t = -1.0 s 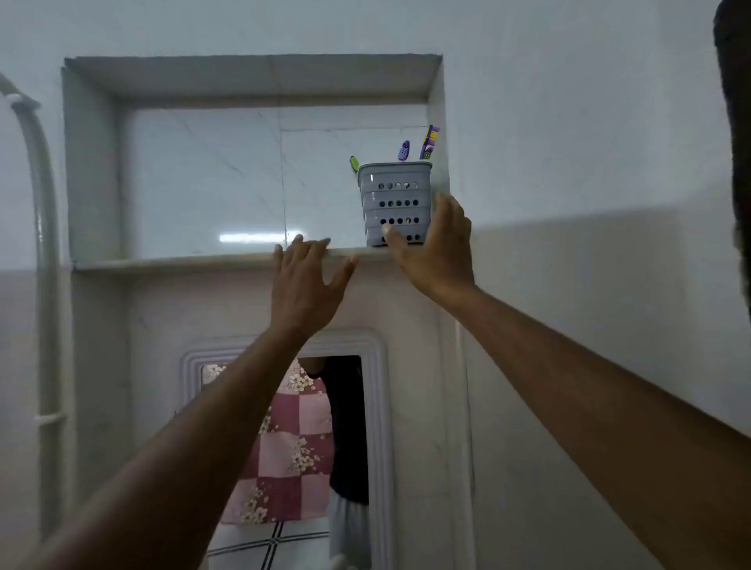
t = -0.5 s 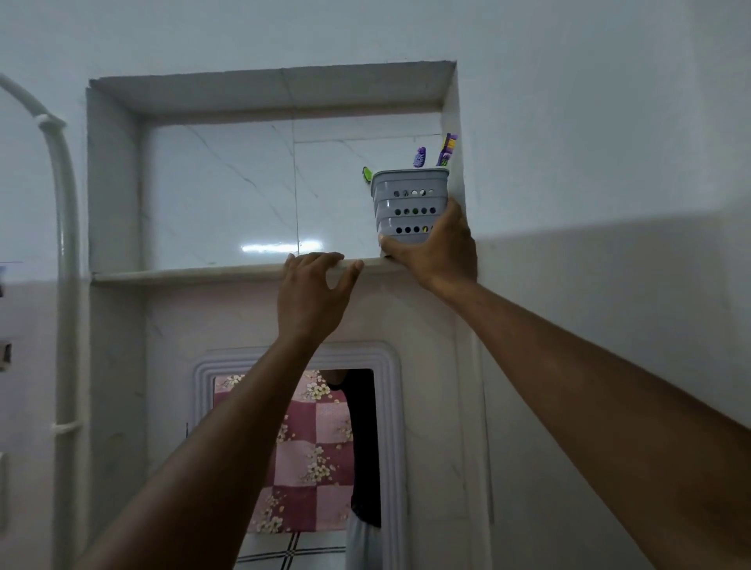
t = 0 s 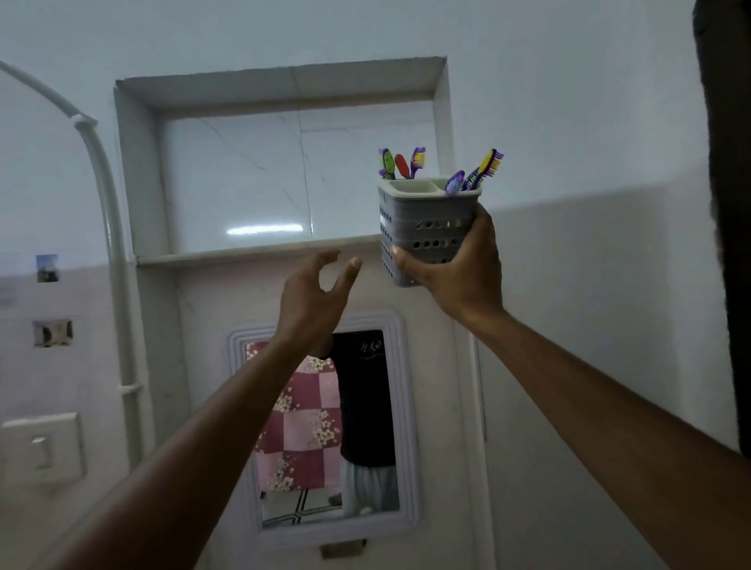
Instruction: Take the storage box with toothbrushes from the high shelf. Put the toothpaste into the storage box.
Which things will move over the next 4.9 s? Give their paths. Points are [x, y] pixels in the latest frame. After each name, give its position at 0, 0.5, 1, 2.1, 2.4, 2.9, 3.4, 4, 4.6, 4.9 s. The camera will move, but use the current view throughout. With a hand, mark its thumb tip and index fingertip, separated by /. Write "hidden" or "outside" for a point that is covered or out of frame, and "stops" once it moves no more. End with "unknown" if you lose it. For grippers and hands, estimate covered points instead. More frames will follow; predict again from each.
gray perforated toothbrush box: [427, 232] [417, 430] outside outside outside outside outside outside outside outside
left hand: [358, 259]/[339, 249] [345, 423]/[330, 399] outside outside outside outside outside outside outside outside
right hand: [395, 249]/[462, 200] [386, 457]/[458, 392] outside outside outside outside outside outside outside outside

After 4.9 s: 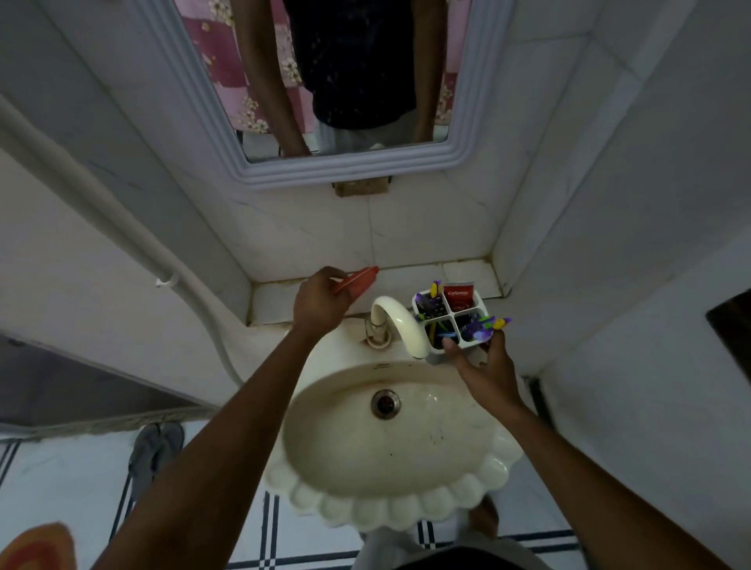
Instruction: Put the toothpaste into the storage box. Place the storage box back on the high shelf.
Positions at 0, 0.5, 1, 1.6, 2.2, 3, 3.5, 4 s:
gray perforated toothbrush box: [451, 320] [453, 331] [463, 329] [462, 318] [634, 94] hidden hidden hidden
red and purple toothpaste tube with white cap: [459, 297] [459, 297] [459, 297] [463, 290] outside hidden hidden hidden
orange-red toothpaste tube: [354, 283] [423, 297] [443, 329] [440, 316] outside hidden hidden hidden
left hand: [366, 279]/[346, 282] [432, 299]/[426, 283] [442, 321]/[443, 322] [419, 294]/[407, 280] [478, 13]/outside unknown
right hand: [447, 340]/[473, 322] [465, 331]/[471, 329] [470, 329]/[473, 326] [434, 348]/[481, 317] [598, 64]/[741, 9] unknown

